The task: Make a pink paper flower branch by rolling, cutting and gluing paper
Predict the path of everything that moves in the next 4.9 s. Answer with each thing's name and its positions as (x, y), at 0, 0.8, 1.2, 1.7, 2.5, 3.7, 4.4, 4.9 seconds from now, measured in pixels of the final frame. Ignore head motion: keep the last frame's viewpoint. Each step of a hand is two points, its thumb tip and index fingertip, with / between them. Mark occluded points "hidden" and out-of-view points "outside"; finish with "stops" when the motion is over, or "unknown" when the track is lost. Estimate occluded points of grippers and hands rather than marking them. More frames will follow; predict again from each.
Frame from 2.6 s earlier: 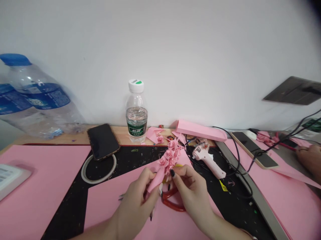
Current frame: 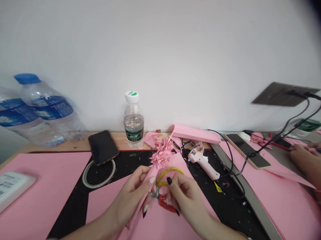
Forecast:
pink paper flower branch: (153, 172) (162, 158) (175, 163) (172, 159) (175, 161) (170, 172) (171, 171) (164, 168)
left hand: (156, 175)/(155, 179) (175, 135)/(171, 137) (180, 146)/(184, 151) (177, 152)/(181, 157) (184, 174)/(183, 162) (173, 182)/(175, 186) (175, 179)/(175, 190) (172, 162)/(173, 160)
right hand: (167, 178)/(172, 196) (150, 226)/(140, 223) (168, 211)/(165, 228) (184, 214)/outside (177, 178)/(179, 163) (175, 185)/(171, 190) (175, 183)/(173, 191) (184, 182)/(173, 169)

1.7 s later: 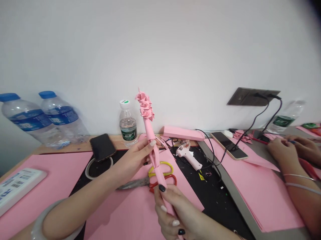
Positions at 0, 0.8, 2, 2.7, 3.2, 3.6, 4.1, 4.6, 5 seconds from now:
pink paper flower branch: (153, 147) (160, 151) (158, 163) (158, 162) (152, 159) (144, 157) (144, 156) (144, 160) (145, 161)
pale pink hot glue gun: (187, 154) (187, 154) (187, 154) (187, 154) (187, 154) (186, 152) (188, 150) (195, 144) (187, 147)
left hand: (156, 141)/(160, 145) (164, 159)/(167, 153) (160, 171)/(162, 174) (161, 167)/(161, 176) (158, 154)/(160, 153) (153, 148)/(153, 152) (153, 151)/(151, 154) (149, 153)/(154, 154) (147, 154)/(155, 158)
right hand: (161, 185)/(161, 207) (160, 164)/(164, 154) (162, 173)/(158, 177) (162, 171)/(160, 177) (166, 167)/(159, 158) (185, 154)/(188, 145) (189, 157)/(190, 151) (185, 145)/(185, 148) (181, 149)/(178, 153)

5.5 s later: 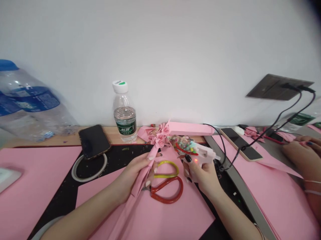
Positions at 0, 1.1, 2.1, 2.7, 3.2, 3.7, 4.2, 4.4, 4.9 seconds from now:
pink paper flower branch: (148, 163) (145, 167) (145, 167) (145, 164) (144, 163) (137, 156) stops
pale pink hot glue gun: (197, 151) (179, 160) (179, 160) (200, 145) (196, 149) (194, 153) stops
left hand: (155, 157)/(156, 162) (151, 155)/(151, 166) (151, 155)/(150, 165) (151, 155)/(151, 162) (149, 152)/(148, 165) (142, 144)/(147, 150) (140, 144)/(144, 148) (140, 144)/(145, 147) (141, 145)/(144, 154)
right hand: (186, 156)/(182, 158) (175, 165)/(172, 167) (175, 166)/(173, 168) (199, 152)/(201, 157) (200, 155)/(201, 146) (171, 138)/(162, 140) (154, 138)/(152, 137) (152, 136)/(152, 137) (170, 132)/(167, 135)

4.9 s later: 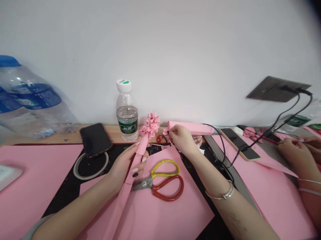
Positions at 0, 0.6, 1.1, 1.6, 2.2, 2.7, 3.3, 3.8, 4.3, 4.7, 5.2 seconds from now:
pink paper flower branch: (139, 155) (146, 162) (150, 165) (154, 166) (155, 167) (155, 167) (155, 167) (155, 167) (155, 167) (155, 167) (148, 167)
small pink paper flower: (166, 133) (191, 133) (169, 151) (162, 155) (163, 156) (162, 156) (162, 156) (163, 156) (163, 156) (163, 156) (158, 151)
left hand: (143, 143)/(146, 153) (151, 150)/(152, 162) (156, 156)/(159, 163) (159, 158)/(166, 159) (160, 161)/(164, 172) (160, 161)/(167, 164) (160, 161)/(166, 159) (160, 161)/(167, 166) (160, 161)/(164, 171) (160, 161)/(164, 171) (154, 155)/(156, 166)
right hand: (172, 132)/(169, 135) (192, 136)/(192, 137) (178, 153)/(173, 155) (172, 159)/(167, 162) (171, 159)/(170, 166) (169, 159)/(171, 168) (170, 161)/(166, 158) (171, 160)/(168, 162) (169, 161)/(168, 165) (169, 161)/(168, 167) (174, 157)/(172, 160)

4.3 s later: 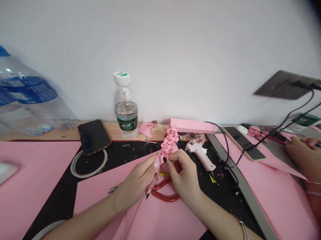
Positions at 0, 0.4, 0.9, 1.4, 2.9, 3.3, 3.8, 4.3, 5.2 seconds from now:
pink paper flower branch: (155, 167) (155, 167) (148, 167) (148, 166) (152, 168) (150, 167) (150, 167) (147, 165) (146, 167)
small pink paper flower: (164, 155) (163, 155) (158, 150) (157, 150) hidden hidden hidden hidden hidden
left hand: (160, 160)/(164, 171) (160, 160)/(164, 171) (154, 153)/(156, 165) (154, 149)/(157, 162) (157, 152)/(160, 162) (154, 152)/(159, 154) (152, 153)/(157, 154) (152, 144)/(156, 163) (153, 146)/(152, 168)
right hand: (170, 161)/(169, 165) (170, 161)/(169, 166) (175, 157)/(173, 159) (170, 167)/(163, 156) (168, 168)/(161, 156) (166, 169)/(159, 154) (173, 167)/(166, 159) (175, 164)/(168, 159) (177, 160)/(171, 160)

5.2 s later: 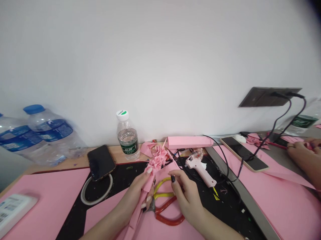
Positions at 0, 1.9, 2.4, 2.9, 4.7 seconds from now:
pink paper flower branch: (146, 188) (133, 205) (86, 199) (52, 195) (56, 200)
left hand: (152, 167)/(153, 189) (140, 204)/(142, 183) unknown

